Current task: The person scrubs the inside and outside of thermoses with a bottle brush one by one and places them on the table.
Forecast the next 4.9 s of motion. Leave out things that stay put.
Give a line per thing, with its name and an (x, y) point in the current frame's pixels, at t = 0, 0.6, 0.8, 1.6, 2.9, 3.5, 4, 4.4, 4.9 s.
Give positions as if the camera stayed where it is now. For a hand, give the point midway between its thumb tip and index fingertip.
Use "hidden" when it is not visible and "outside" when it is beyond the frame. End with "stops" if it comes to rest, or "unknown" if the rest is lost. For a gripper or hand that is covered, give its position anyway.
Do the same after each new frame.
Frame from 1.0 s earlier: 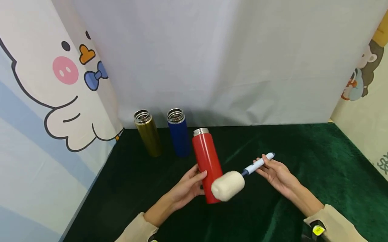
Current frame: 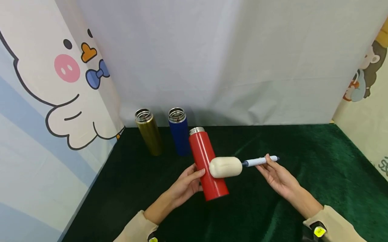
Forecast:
red thermos: (207, 165) (212, 166) (215, 172) (208, 161) (210, 163) (216, 170) (211, 165) (209, 160) (219, 173)
bottle brush with white sponge head and pale blue handle: (243, 164) (244, 164) (241, 151) (248, 166) (250, 175) (245, 143) (246, 164) (251, 179) (247, 144)
left hand: (203, 162) (206, 165) (209, 167) (203, 159) (206, 158) (209, 163) (205, 159) (202, 155) (211, 166)
right hand: (260, 153) (260, 151) (260, 144) (266, 153) (266, 156) (263, 144) (263, 154) (264, 156) (263, 145)

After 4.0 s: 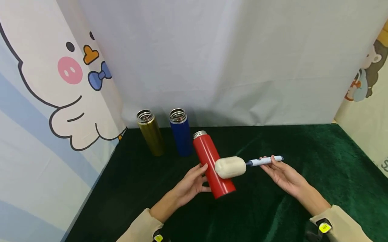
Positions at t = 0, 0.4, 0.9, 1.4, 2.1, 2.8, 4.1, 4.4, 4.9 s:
red thermos: (212, 165) (210, 160) (220, 173) (208, 161) (218, 174) (215, 162) (213, 167) (214, 165) (220, 174)
bottle brush with white sponge head and pale blue handle: (247, 164) (253, 180) (248, 144) (252, 172) (243, 143) (256, 177) (249, 168) (253, 176) (245, 144)
left hand: (206, 159) (203, 155) (212, 166) (204, 158) (213, 169) (208, 159) (208, 162) (208, 161) (214, 168)
right hand: (264, 154) (265, 156) (264, 146) (266, 155) (261, 143) (263, 155) (263, 152) (261, 156) (260, 144)

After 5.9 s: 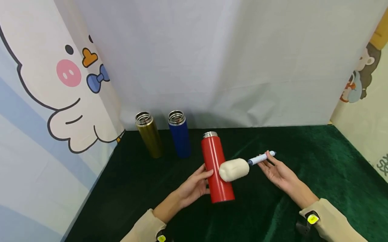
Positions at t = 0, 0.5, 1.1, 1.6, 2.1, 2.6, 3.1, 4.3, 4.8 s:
red thermos: (217, 167) (217, 171) (212, 166) (214, 168) (211, 161) (219, 169) (214, 165) (216, 170) (212, 163)
bottle brush with white sponge head and pale blue handle: (247, 164) (245, 151) (248, 167) (241, 148) (249, 174) (244, 151) (245, 161) (242, 154) (247, 176)
left hand: (210, 162) (211, 167) (206, 162) (206, 163) (203, 157) (211, 166) (207, 163) (210, 165) (207, 161)
right hand: (261, 149) (260, 150) (258, 151) (257, 146) (258, 155) (258, 146) (259, 152) (257, 150) (256, 156)

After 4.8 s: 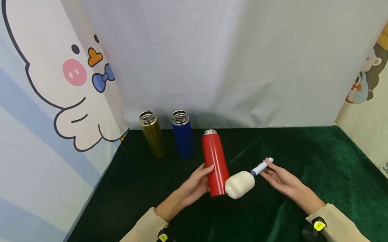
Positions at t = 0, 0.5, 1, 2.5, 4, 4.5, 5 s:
red thermos: (215, 163) (225, 175) (213, 166) (223, 167) (221, 169) (217, 162) (225, 169)
bottle brush with white sponge head and pale blue handle: (250, 176) (246, 142) (255, 174) (258, 163) (248, 142) (260, 164) (244, 140)
left hand: (211, 161) (217, 171) (211, 160) (216, 162) (212, 163) (210, 156) (215, 162)
right hand: (259, 156) (262, 144) (261, 157) (273, 146) (272, 141) (274, 148) (261, 135)

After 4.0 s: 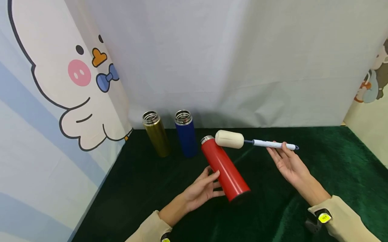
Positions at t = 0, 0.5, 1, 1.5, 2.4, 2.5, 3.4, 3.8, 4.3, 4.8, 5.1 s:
red thermos: (224, 169) (220, 162) (228, 169) (222, 166) (225, 173) (223, 170) (219, 163) (211, 163) (219, 160) (213, 166) (216, 162)
bottle brush with white sponge head and pale blue handle: (252, 142) (264, 165) (247, 140) (257, 157) (248, 146) (251, 151) (261, 181) (271, 171) (258, 181) (262, 178) (255, 186)
left hand: (215, 163) (214, 156) (218, 162) (215, 159) (218, 166) (216, 164) (213, 158) (204, 158) (213, 156) (206, 161) (210, 157)
right hand: (276, 141) (278, 148) (265, 135) (273, 150) (263, 145) (264, 148) (275, 149) (286, 145) (271, 149) (275, 149) (266, 155)

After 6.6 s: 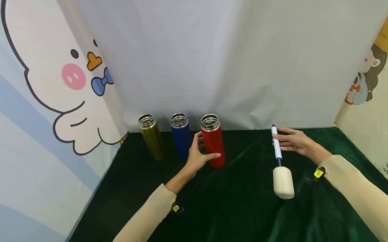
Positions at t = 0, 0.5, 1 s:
right hand: (269, 131) (263, 133) (262, 138)

